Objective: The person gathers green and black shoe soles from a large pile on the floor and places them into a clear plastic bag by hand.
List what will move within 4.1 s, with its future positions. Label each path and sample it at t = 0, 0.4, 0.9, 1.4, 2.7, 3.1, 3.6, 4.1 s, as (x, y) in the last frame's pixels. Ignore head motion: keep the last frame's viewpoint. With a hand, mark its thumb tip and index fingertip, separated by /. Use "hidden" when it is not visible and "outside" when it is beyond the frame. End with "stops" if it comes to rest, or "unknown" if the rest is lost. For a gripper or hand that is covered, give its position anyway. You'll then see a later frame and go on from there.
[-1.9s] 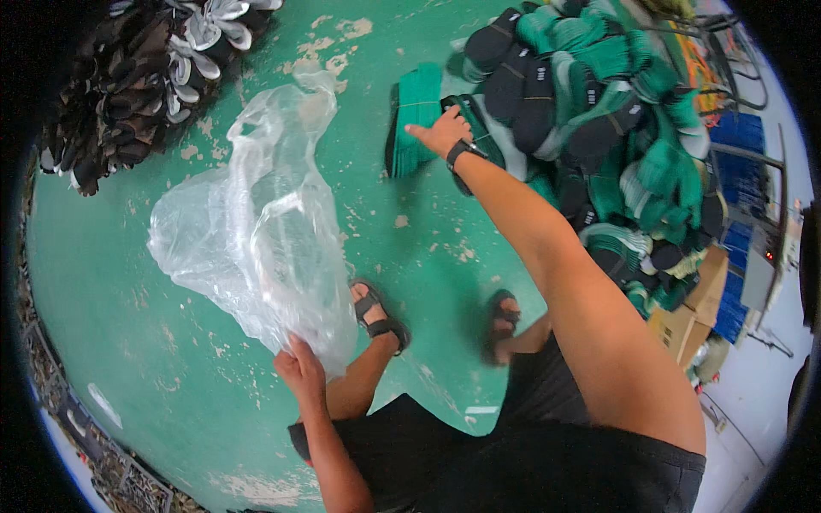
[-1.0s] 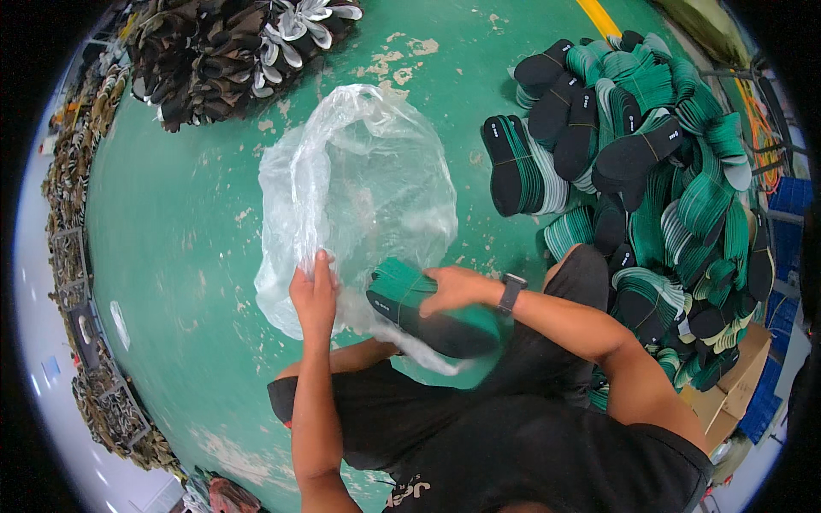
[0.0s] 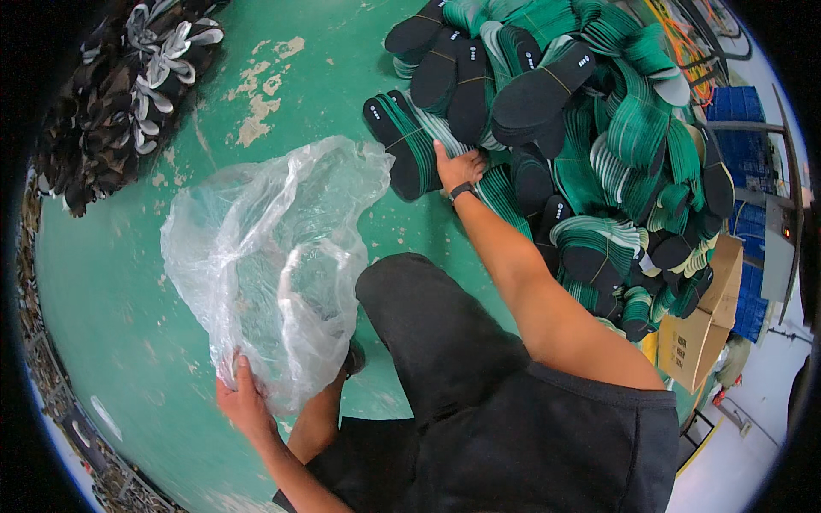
clear plastic bag: (272, 263) (269, 270) (258, 290) (263, 269) (259, 284) (269, 266) (294, 250) (274, 254)
green and black sole bundle: (410, 141) (390, 140) (373, 158) (394, 157) (289, 243) (242, 284) stops
green and black sole bundle: (503, 199) (503, 199) (503, 199) (503, 199) (503, 199) (503, 199) (494, 212) (479, 219)
left hand: (240, 361)/(236, 352) (243, 360)/(232, 352) (229, 353)/(229, 344) (246, 338)/(237, 326) (234, 339)/(231, 326) (217, 345)/(199, 335) (334, 305)/(310, 281) (369, 347)/(364, 325)
right hand: (431, 145)/(470, 149) (393, 147)/(438, 134) (373, 160)/(397, 105) (384, 173)/(404, 121) (267, 311)/(263, 278) (470, 242)/(487, 216) (477, 243)/(527, 218) (454, 261)/(498, 228)

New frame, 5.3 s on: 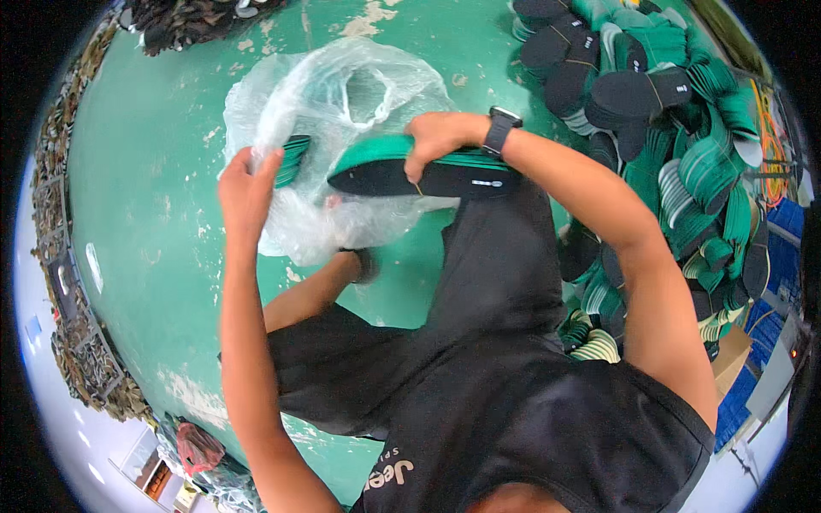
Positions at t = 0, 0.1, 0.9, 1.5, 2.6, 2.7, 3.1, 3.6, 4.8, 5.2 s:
clear plastic bag: (331, 141) (324, 145) (343, 142) (361, 138) (330, 104) (371, 97) (346, 96) (341, 100) (337, 102) (334, 94)
green and black sole bundle: (423, 167) (407, 162) (286, 165) hidden hidden hidden hidden hidden hidden hidden
green and black sole bundle: (639, 95) (639, 95) (638, 90) (615, 79) (316, 179) (322, 142) (298, 111) (298, 111) hidden hidden
green and black sole bundle: (623, 51) (623, 51) (623, 51) (623, 51) (623, 51) (623, 51) (634, 66) (612, 85) (288, 159) (279, 143)
left hand: (273, 150)/(264, 155) (275, 159)/(267, 162) (227, 165)/(219, 156) (327, 145)/(303, 83) (239, 99)/(239, 116) (275, 97)/(268, 109) (249, 64)/(251, 75) (269, 86)/(263, 89) (244, 156)/(248, 138) (227, 100)/(229, 103)
right hand: (422, 181)/(418, 154) (399, 175)/(406, 153) (633, 94)/(652, 108) (590, 71)/(649, 90) (295, 173)/(312, 159) (279, 130)/(297, 118) (613, 67)/(634, 74) (598, 80)/(629, 85) (262, 105)/(271, 104) (579, 68)/(618, 98)

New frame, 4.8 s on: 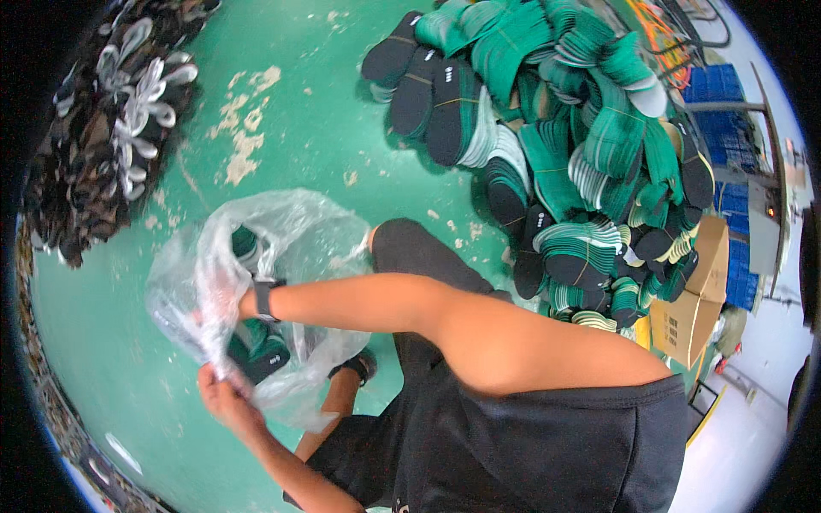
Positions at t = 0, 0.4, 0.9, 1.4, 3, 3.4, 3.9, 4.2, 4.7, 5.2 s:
clear plastic bag: (263, 295) (257, 295) (240, 303) (242, 314) (242, 289) (240, 296) (240, 339) (250, 371) (260, 322) (274, 293)
green and black sole bundle: (455, 109) (438, 116) (447, 106) (310, 309) (234, 344) stops
green and black sole bundle: (414, 92) (414, 92) (414, 92) (414, 92) (406, 129) (425, 154) (327, 255) (305, 359) (227, 275) (227, 275)
green and black sole bundle: (507, 180) (507, 180) (507, 180) (507, 180) (507, 180) (507, 180) (507, 180) (507, 180) (507, 180) (488, 174)
left hand: (229, 381)/(222, 368) (186, 351)/(188, 351) (188, 355)/(183, 348) (202, 360)/(203, 354) (220, 362)/(192, 348) (238, 363)/(231, 361) (211, 394)/(201, 385) (238, 436)/(208, 423) (167, 404)/(165, 388) (209, 390)/(186, 381)
right hand: (206, 318)/(211, 307) (444, 104)/(493, 106) (442, 100)/(477, 95) (305, 324)/(290, 300) (385, 139)/(436, 112) (408, 179)/(439, 129) (364, 287)/(322, 230) (310, 383)/(304, 360) (341, 406)/(335, 398) (481, 204)/(513, 162)

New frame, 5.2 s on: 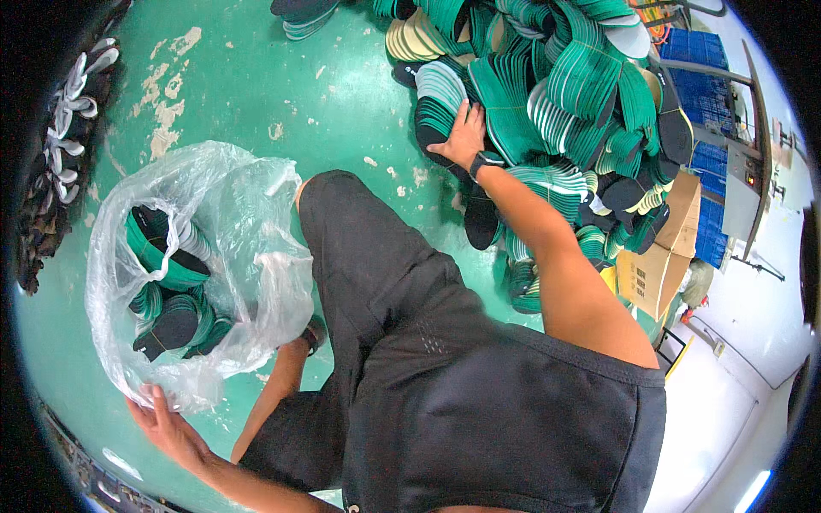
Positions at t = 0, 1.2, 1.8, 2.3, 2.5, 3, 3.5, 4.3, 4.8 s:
clear plastic bag: (199, 269) (187, 286) (220, 282) (202, 318) (213, 338) (196, 333) (191, 284) (175, 262) (166, 307)
green and black sole bundle: (440, 113) (209, 325) (205, 337) hidden hidden hidden hidden hidden hidden
green and black sole bundle: (545, 199) (545, 199) (533, 192) (508, 210) (425, 191) (186, 374) hidden hidden hidden
green and black sole bundle: (303, 13) (303, 13) (303, 13) (303, 13) (303, 13) (303, 13) (303, 13) (304, 58) (254, 142)
left hand: (149, 390)/(131, 383) (305, 397)/(301, 385) (322, 381)/(314, 368) (353, 406)/(350, 391) (372, 411)/(370, 400) (380, 402)/(370, 396) (351, 378)/(348, 366) (160, 348)/(126, 345) (121, 363)/(119, 359)
right hand: (432, 146)/(469, 100) (220, 399)/(187, 377) (520, 215)/(539, 161) (520, 238)/(529, 187) (450, 219)/(451, 135) (167, 400)/(141, 380) (293, 47)/(318, 49) (305, 34)/(307, 50) (245, 144)/(256, 97)

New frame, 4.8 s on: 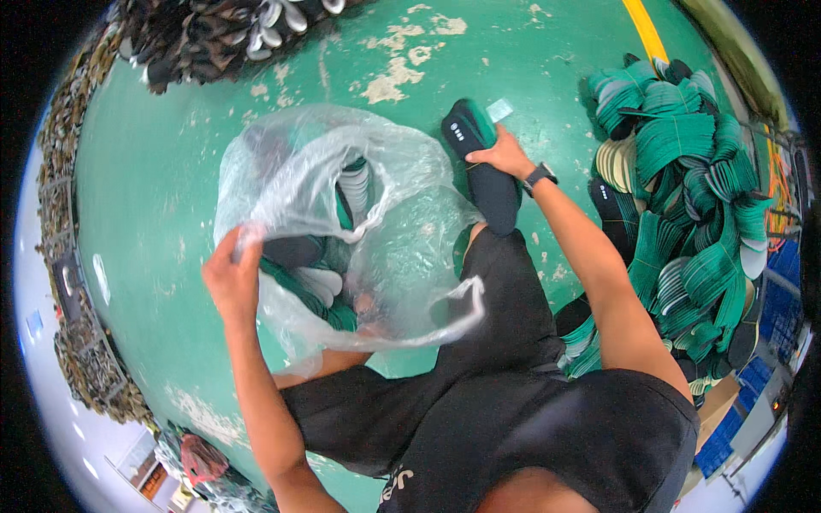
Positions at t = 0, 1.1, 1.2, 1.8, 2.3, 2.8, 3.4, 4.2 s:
clear plastic bag: (340, 231) (353, 230) (363, 220) (354, 200) (323, 234) (328, 248) (296, 288) (346, 248)
green and black sole bundle: (482, 164) (300, 228) (300, 228) (300, 228) hidden hidden hidden hidden
green and black sole bundle: (673, 144) (673, 144) (673, 144) (664, 129) (398, 324) (338, 286) (247, 315) hidden
left hand: (248, 235)/(245, 229) (197, 187)/(210, 183) (220, 194)/(221, 189) (269, 202)/(253, 181) (220, 198)/(206, 187) (349, 339)/(313, 335) (226, 401)/(221, 401) (284, 222)/(272, 221)
right hand: (471, 158)/(492, 125) (476, 220)/(474, 205) (590, 153)/(631, 157) (655, 119)/(686, 160) (421, 340)/(386, 296) (343, 298)/(328, 266) (317, 349)/(320, 313) (429, 415)/(434, 390)

